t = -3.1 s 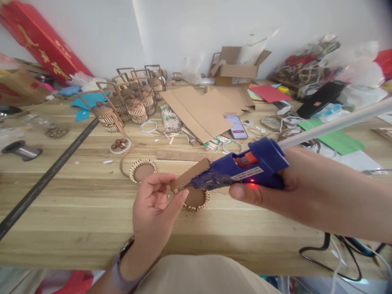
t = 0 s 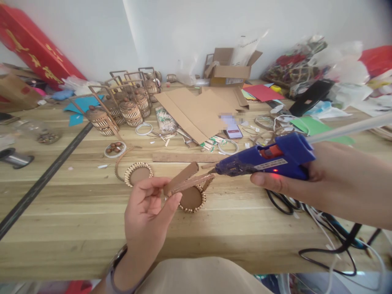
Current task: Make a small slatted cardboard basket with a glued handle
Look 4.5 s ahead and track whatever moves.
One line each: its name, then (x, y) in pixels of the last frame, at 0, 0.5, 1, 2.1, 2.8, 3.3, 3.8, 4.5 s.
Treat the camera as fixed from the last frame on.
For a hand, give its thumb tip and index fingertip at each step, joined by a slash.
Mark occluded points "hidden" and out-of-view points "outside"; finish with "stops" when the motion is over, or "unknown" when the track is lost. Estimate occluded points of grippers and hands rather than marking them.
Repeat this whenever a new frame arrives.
blue hot glue gun: (273, 160) (282, 163) (295, 159) (241, 191) stops
short brown cardboard strip: (182, 177) (182, 177) (182, 176) (182, 175) (184, 175) (195, 173) (200, 176) (199, 177)
left hand: (179, 191)/(165, 183) (177, 192)/(164, 182) (175, 190)/(165, 182) (175, 189)/(166, 180) (165, 192)/(166, 184) (168, 190)/(174, 185) (171, 191)/(179, 188) (169, 192)/(178, 190)
right hand: (250, 171)/(267, 178) (258, 178)/(283, 188) (272, 170)/(278, 176) (208, 187)/(205, 164) (194, 179)/(195, 180) (193, 180)/(194, 180) (199, 183)/(197, 171) (214, 176)/(210, 169)

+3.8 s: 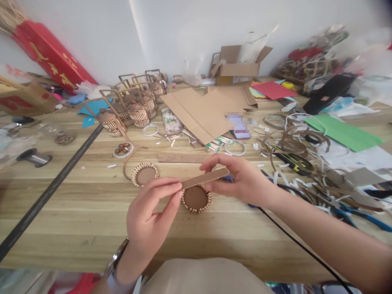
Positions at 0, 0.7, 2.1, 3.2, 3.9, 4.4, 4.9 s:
slatted cardboard basket with handle: (196, 198) (199, 198) (197, 197) (195, 199) (195, 199) (194, 196) (189, 186)
short brown cardboard strip: (205, 177) (202, 179) (201, 177) (205, 174) (201, 176) (196, 170) (194, 158)
left hand: (176, 192)/(183, 189) (174, 193)/(182, 191) (174, 188)/(180, 188) (209, 173)/(184, 197) (200, 175)/(182, 197) (190, 168)/(180, 188) unknown
right hand: (204, 185)/(201, 173) (219, 178)/(215, 171) (218, 176)/(213, 174) (217, 177)/(216, 177) (201, 173)/(207, 192) (201, 165)/(214, 181) (203, 154)/(205, 171)

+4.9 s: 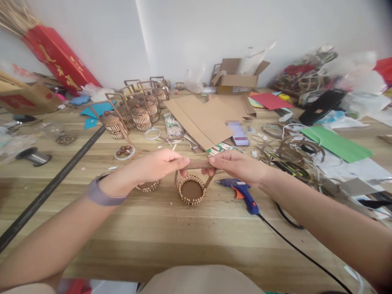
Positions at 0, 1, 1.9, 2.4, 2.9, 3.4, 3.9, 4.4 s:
slatted cardboard basket with handle: (192, 190) (198, 185) (201, 185) (196, 176) (195, 175) (195, 175) (199, 175) (195, 180)
round slatted cardboard tray: (148, 185) (148, 185) (148, 185) (148, 185) (148, 177) (195, 201) (197, 175) (196, 168)
short brown cardboard strip: (197, 163) (203, 160) (204, 160) (198, 152) stops
right hand: (207, 160)/(208, 176) (222, 146)/(208, 161) (221, 160)/(216, 158) (217, 152)/(212, 149) (230, 165)/(226, 164) (207, 220)/(199, 220) (213, 187)/(207, 193) (211, 182)/(203, 187)

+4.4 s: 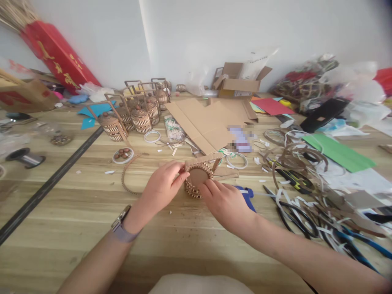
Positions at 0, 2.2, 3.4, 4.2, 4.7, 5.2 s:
slatted cardboard basket with handle: (197, 189) (221, 181) (171, 166) (159, 152) (157, 149) (160, 152)
round slatted cardboard tray: (199, 178) (220, 171) (166, 156) (155, 143) stops
left hand: (186, 172)/(185, 174) (230, 193)/(232, 176) (177, 138)/(159, 144) (163, 119)/(157, 127) (165, 118)/(158, 125) (169, 116)/(159, 124)
right hand: (213, 192)/(205, 197) (274, 199)/(268, 199) (269, 203)/(263, 202) (267, 203)/(262, 203) (265, 203)/(260, 203) (267, 200)/(262, 199)

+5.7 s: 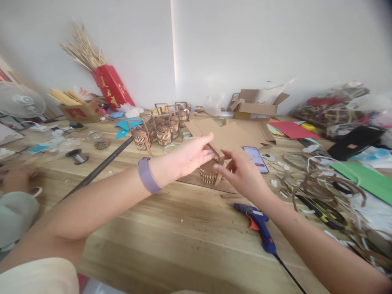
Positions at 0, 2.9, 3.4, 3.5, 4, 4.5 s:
slatted cardboard basket with handle: (209, 175) (175, 162) stops
round slatted cardboard tray: (209, 167) (175, 154) (172, 156) stops
left hand: (212, 135)/(221, 137) (176, 134)/(177, 137) (171, 138)/(173, 139) (170, 137)/(172, 140) (158, 149)/(158, 149) (166, 160)/(168, 157)
right hand: (215, 164)/(218, 157) (185, 163)/(183, 154) (170, 169)/(185, 147) (171, 169)/(185, 147) (172, 169)/(187, 148) (178, 161)/(174, 156)

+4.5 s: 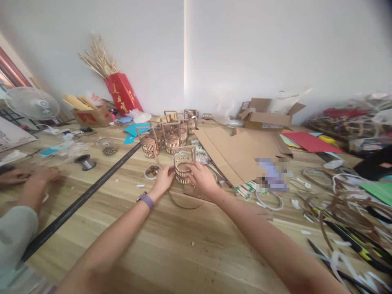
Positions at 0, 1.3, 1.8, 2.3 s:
slatted cardboard basket with handle: (184, 175) (183, 176) (184, 173) (177, 170)
left hand: (175, 171)/(177, 167) (177, 169)/(176, 167) (183, 181)/(179, 166) (174, 180)/(169, 168)
right hand: (189, 173)/(184, 168) (184, 172)/(183, 169) (186, 176)/(188, 172) (208, 173)/(205, 168)

